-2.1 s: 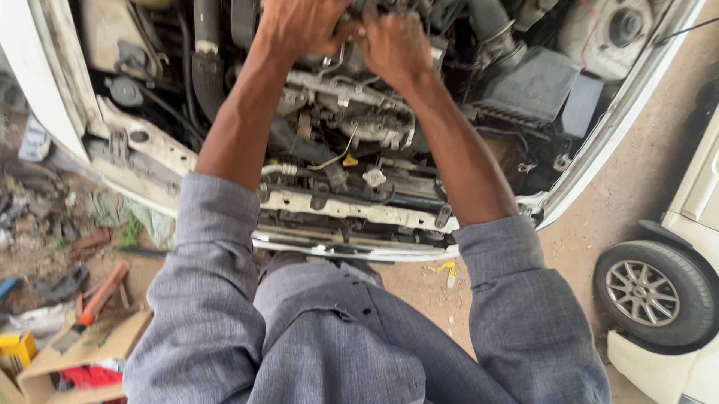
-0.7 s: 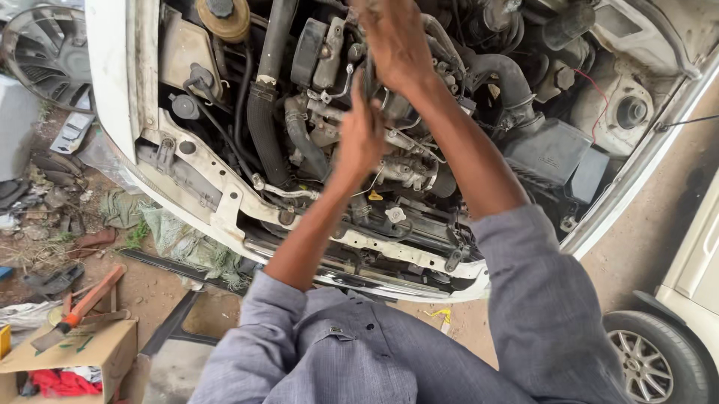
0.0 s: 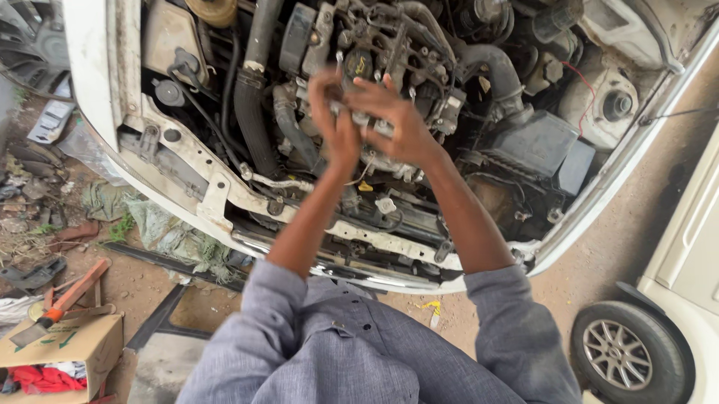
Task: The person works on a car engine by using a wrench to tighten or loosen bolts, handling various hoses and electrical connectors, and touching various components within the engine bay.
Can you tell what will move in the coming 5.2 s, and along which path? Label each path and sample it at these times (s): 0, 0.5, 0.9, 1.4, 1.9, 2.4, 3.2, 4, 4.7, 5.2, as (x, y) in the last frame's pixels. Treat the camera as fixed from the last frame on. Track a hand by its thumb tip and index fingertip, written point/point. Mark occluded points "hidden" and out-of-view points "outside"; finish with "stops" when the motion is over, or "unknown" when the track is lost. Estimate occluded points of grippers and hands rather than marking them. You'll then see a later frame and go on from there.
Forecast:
T-handle socket wrench: (351, 99) (386, 54) (396, 84) (385, 59) (361, 57) (325, 59) (319, 31) (317, 25) (310, 44) (304, 45)
left hand: (345, 99)/(344, 80) (378, 42)/(358, 50) (383, 120)/(389, 101) (328, 168)/(298, 131) (330, 167)/(298, 130) (330, 166)/(298, 131) outside/(300, 7) (328, 35)/(300, 10) (314, 68)/(297, 70) (326, 72)/(293, 42)
right hand: (365, 128)/(350, 109) (399, 81)/(392, 66) (387, 80)/(433, 43) (386, 68)/(380, 48) (363, 66)/(356, 48) (325, 31)/(327, 24) (326, 42)/(332, 26) (339, 38)/(343, 31) (315, 41)/(326, 40) (302, 38)/(295, 18)

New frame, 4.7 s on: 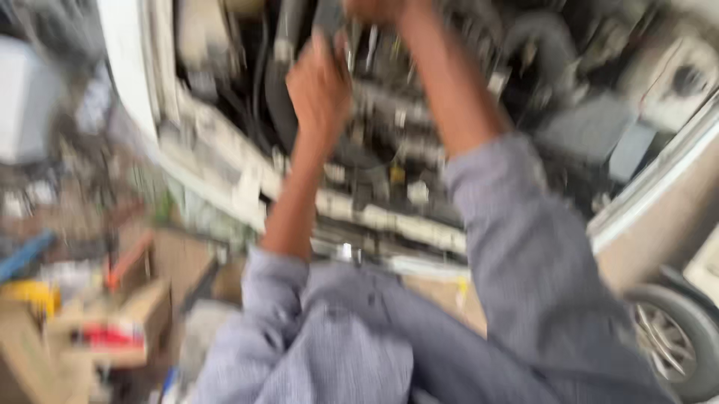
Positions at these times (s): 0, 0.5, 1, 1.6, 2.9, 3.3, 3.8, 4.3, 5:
T-handle socket wrench: (343, 34) (336, 36) (349, 49) (357, 41) (483, 174) (503, 233) (551, 76) (565, 51) (546, 80)
left hand: (346, 60)/(328, 62) (358, 65)/(325, 33) (351, 74)/(335, 41) (341, 147)/(342, 137) (329, 147)/(298, 132) (332, 113)/(299, 96) (324, 135)/(293, 120) stops
right hand: (348, 30)/(359, 28) (335, 27)/(328, 6) (358, 44)/(358, 23) (372, 50)/(352, 48) (500, 193)/(492, 191) (519, 255)/(509, 256) (579, 82)/(570, 88) (595, 42)/(590, 50) (573, 76)/(564, 83)

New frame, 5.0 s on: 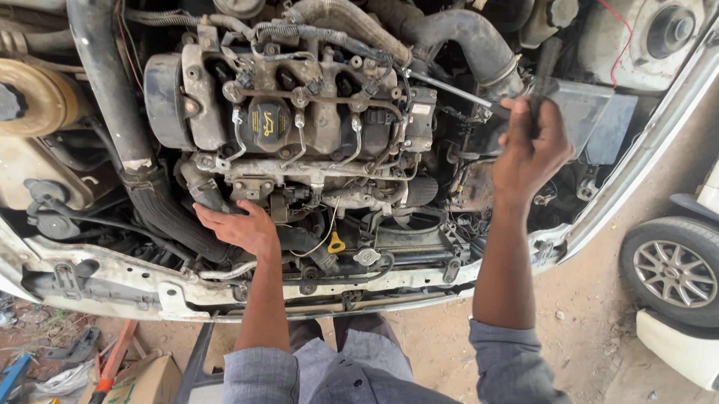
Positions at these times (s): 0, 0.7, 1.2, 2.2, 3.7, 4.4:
T-handle socket wrench: (488, 104) (466, 105) (429, 63) hidden (518, 78) (460, 63)
left hand: (241, 202)/(193, 204) (239, 201)/(190, 203) (241, 202)/(192, 204) (239, 186)/(200, 188) (510, 116)/(487, 120) (401, 182)/(386, 158)
right hand: (524, 97)/(514, 105) (497, 102)/(489, 109) (437, 45)/(457, 29) unknown

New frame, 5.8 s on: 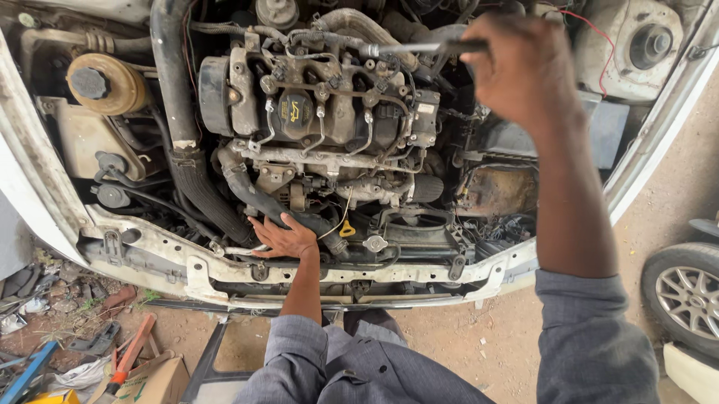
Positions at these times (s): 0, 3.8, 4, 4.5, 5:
T-handle socket wrench: (438, 47) outside (397, 17) (374, 60) (389, 64)
left hand: (279, 212)/(267, 214) outside (389, 66)/(379, 30) (315, 224)/(291, 207) (258, 236)/(230, 237)
right hand: (477, 46)/(475, 47) outside (382, 2)/outside (384, 60)/(363, 34) (414, 45)/(390, 38)

